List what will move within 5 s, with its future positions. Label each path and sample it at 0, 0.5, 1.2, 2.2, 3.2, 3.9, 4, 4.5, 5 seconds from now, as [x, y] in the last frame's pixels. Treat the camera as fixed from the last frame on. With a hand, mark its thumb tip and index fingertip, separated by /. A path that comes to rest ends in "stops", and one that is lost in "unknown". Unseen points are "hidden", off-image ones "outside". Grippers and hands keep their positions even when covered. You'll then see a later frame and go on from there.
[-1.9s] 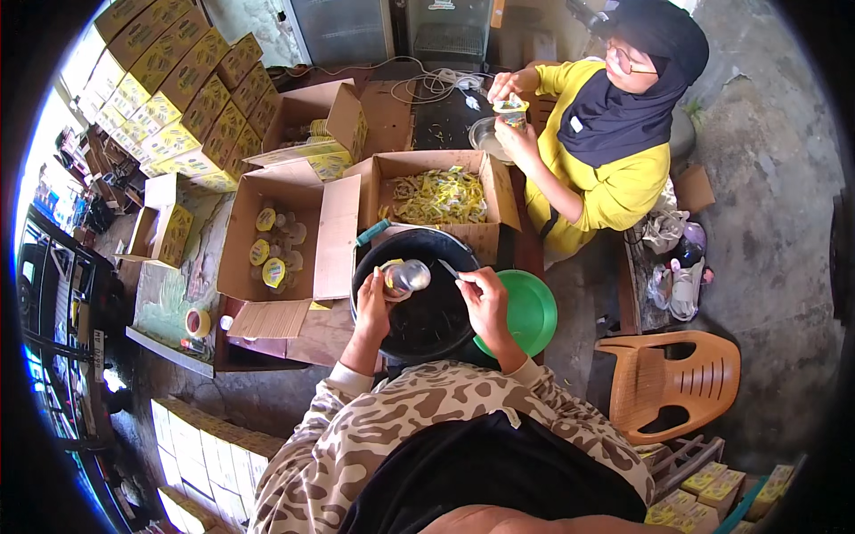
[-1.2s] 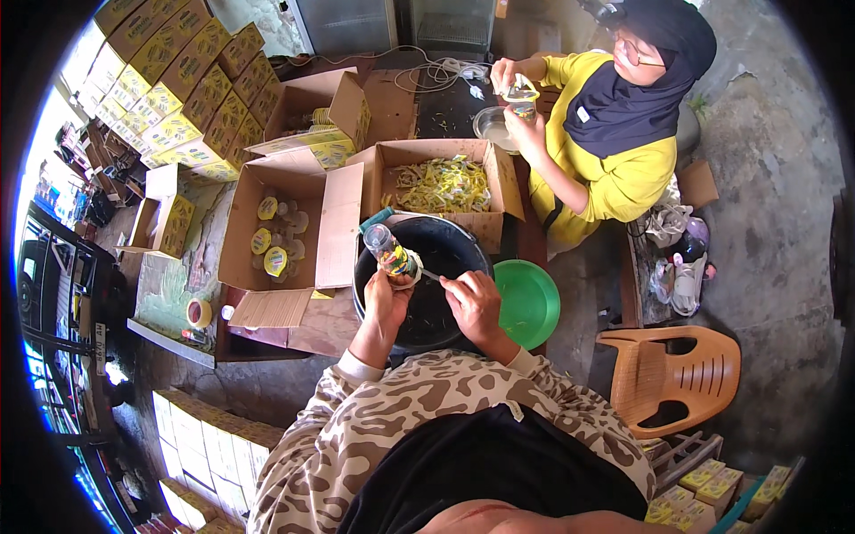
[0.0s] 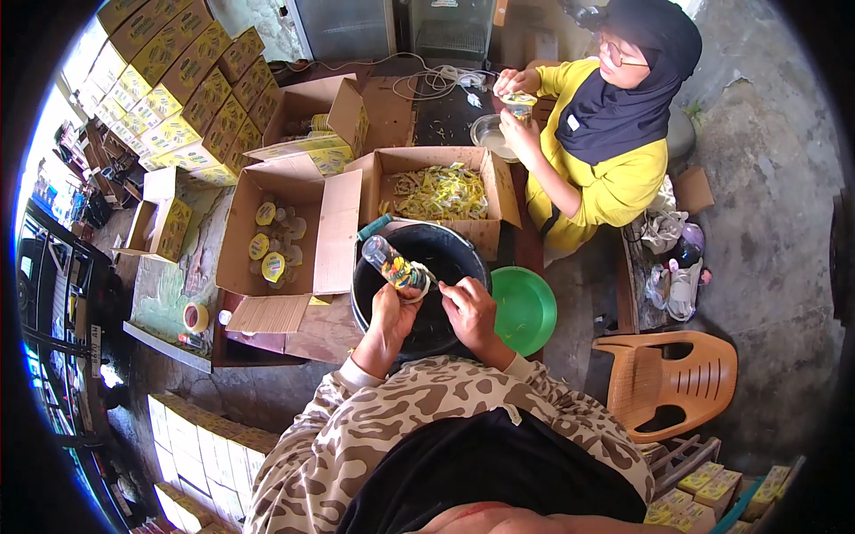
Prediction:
clear printed plastic cup with yellow rim: [394, 267] [398, 272] [412, 284] [405, 288] [399, 264] [404, 277] [416, 285] [397, 280] [397, 284]
left hand: [399, 277]/[407, 271] [394, 269]/[405, 266] [409, 281]/[421, 275] [397, 268]/[411, 272] [384, 273]/[400, 268] [401, 283]/[413, 277] [410, 286]/[423, 280] [395, 280]/[403, 278] [394, 289]/[404, 285]

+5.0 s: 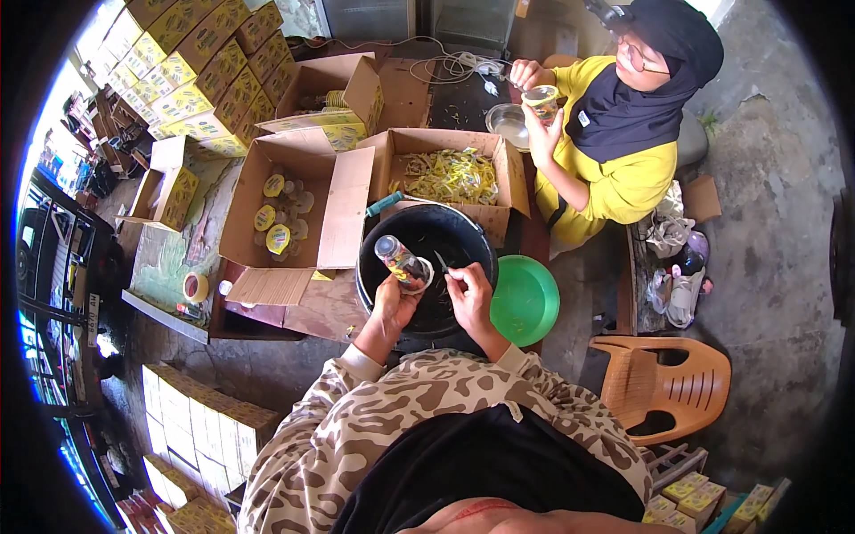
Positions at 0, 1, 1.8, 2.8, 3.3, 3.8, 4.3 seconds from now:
clear printed plastic cup with yellow rim: [402, 263] [396, 262] [410, 255] [423, 254] [427, 269] [436, 284] [432, 264]
small metal cutter blade: [442, 263] [445, 273] [451, 274] [454, 271] [467, 265] [464, 242] [452, 244]
left hand: [399, 268]/[410, 264] [397, 265]/[406, 260] [406, 251]/[413, 251] [415, 247]/[422, 247] [413, 232]/[420, 245] [421, 245]/[436, 247] [432, 265]/[427, 255]
right hand: [448, 278]/[452, 274] [446, 275]/[451, 277] [451, 276]/[454, 274] [455, 276]/[457, 273] [462, 273]/[465, 269] [459, 258]/[463, 250] [460, 258]/[464, 251]

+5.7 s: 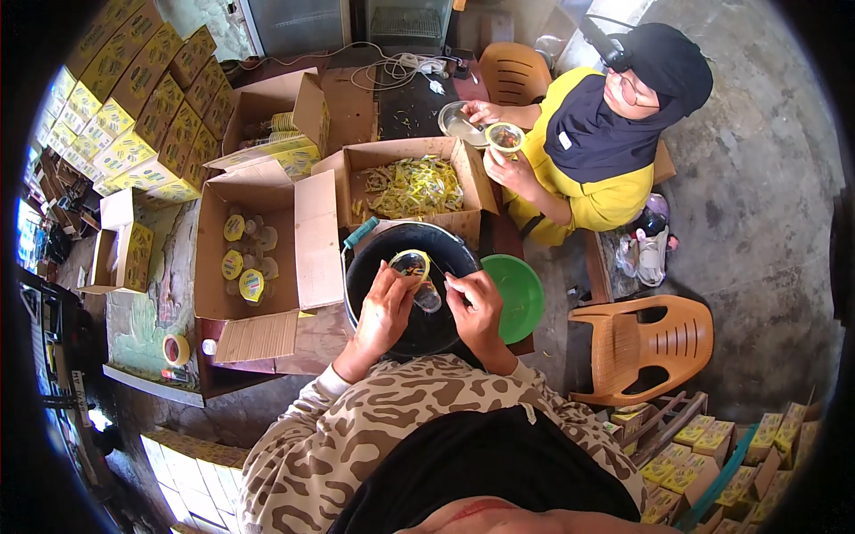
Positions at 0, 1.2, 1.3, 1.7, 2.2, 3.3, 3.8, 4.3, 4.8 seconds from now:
small metal cutter blade: [441, 272] [425, 274] [424, 275] [426, 276] [433, 275] [430, 265] [428, 265] [426, 273] [424, 273]
right hand: [448, 286]/[449, 279] [432, 288]/[430, 278] [433, 288]/[430, 279] [435, 293]/[433, 280] [438, 285]/[440, 280] [434, 279]/[437, 274] [435, 280]/[437, 275] [433, 287]/[432, 277] [428, 285]/[429, 278]

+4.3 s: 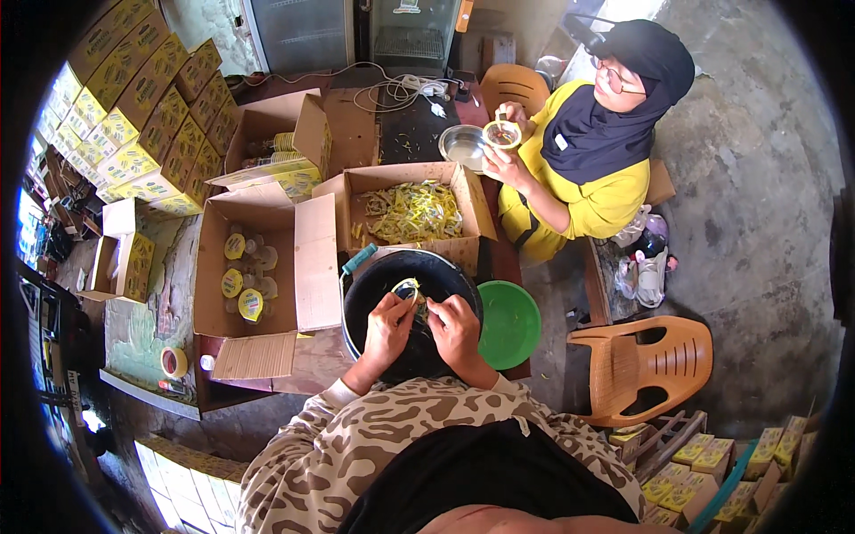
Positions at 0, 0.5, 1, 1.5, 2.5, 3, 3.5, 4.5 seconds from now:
clear printed plastic cup with yellow rim: [413, 300] [410, 303] [414, 305] [417, 309] [425, 320] [388, 306] [391, 309] [405, 338]
small metal cutter blade: [423, 298] [422, 298] [433, 289] [429, 295] [441, 285] [426, 296] stops
left hand: [414, 308]/[415, 299] [412, 310]/[415, 299] [413, 318]/[420, 304] [415, 320]/[423, 309] [400, 298]/[409, 303] [383, 290]/[387, 295] [388, 291]/[392, 293] [397, 297]/[403, 312]
right hand: [431, 312]/[430, 302] [426, 309]/[427, 303] [441, 304]/[442, 299] [434, 307]/[436, 303] [449, 298]/[452, 292] [444, 308]/[439, 301] [438, 313]/[433, 304] [423, 311]/[425, 306]

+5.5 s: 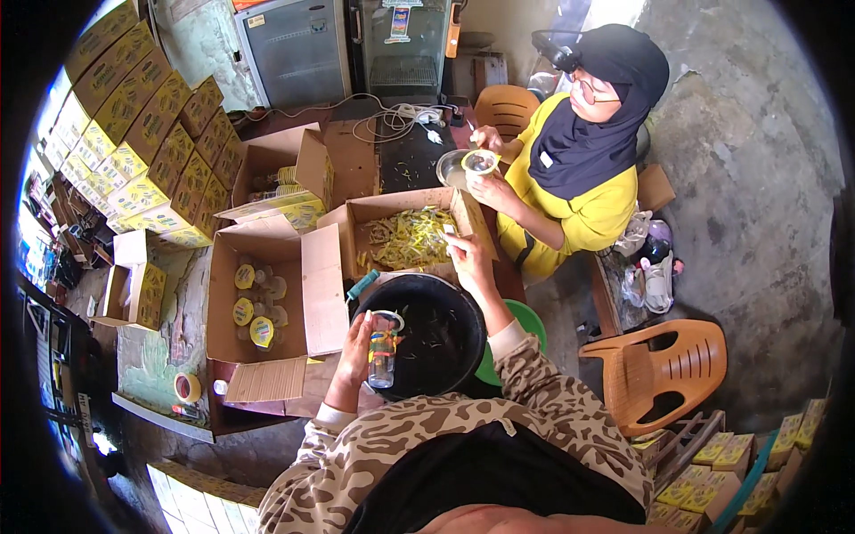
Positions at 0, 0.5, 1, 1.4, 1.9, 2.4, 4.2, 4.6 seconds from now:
clear printed plastic cup with yellow rim: [383, 350] [394, 356] [394, 359] [400, 352] [406, 332] [403, 330] [407, 331] [399, 325]
small metal cutter blade: [450, 235] [438, 233] hidden hidden hidden [487, 299] [427, 331] [494, 310]
left hand: [368, 316]/[382, 316] [391, 326]/[392, 313] [394, 331]/[394, 319] [407, 342]/[392, 310] [424, 351]/[405, 308] [422, 346]/[394, 302] [419, 348]/[405, 319] [416, 342]/[397, 305]
right hand: [450, 246]/[444, 232] [441, 240]/[446, 225] [450, 259]/[453, 259] [468, 272]/[470, 270] [493, 342]/[494, 339] [491, 312]/[495, 309] [443, 339]/[436, 333] [498, 316]/[500, 313]

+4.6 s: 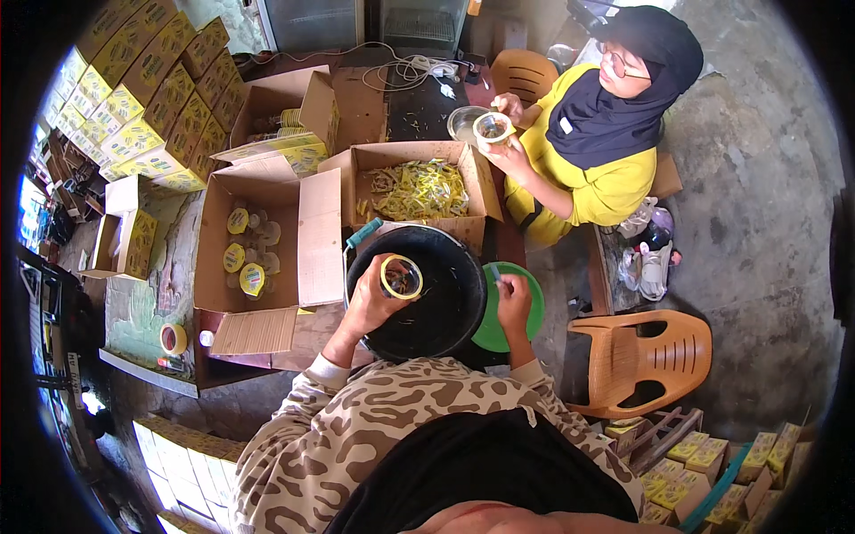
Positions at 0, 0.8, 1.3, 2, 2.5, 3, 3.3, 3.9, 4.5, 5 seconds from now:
clear printed plastic cup with yellow rim: [399, 279] [410, 291] [414, 296] [410, 290] [402, 278] [405, 284] [391, 288] [393, 281] [391, 308] [174, 346]
left hand: [416, 299]/[399, 258] [419, 306]/[409, 278] [419, 311]/[419, 279] [419, 303]/[407, 278] [409, 297]/[399, 260] [412, 302]/[403, 265] [404, 283]/[394, 264] [371, 261]/[399, 263] [390, 315]/[376, 281] [186, 335]/[170, 342]
right hand: [500, 281]/[502, 278] [435, 279]/[446, 272] [424, 286]/[432, 283] [439, 273]/[443, 278] [444, 276]/[438, 272] [406, 301]/[409, 296] [425, 277]/[430, 271] [411, 303]/[400, 269] [386, 329]/[383, 288] [412, 331]/[410, 312]

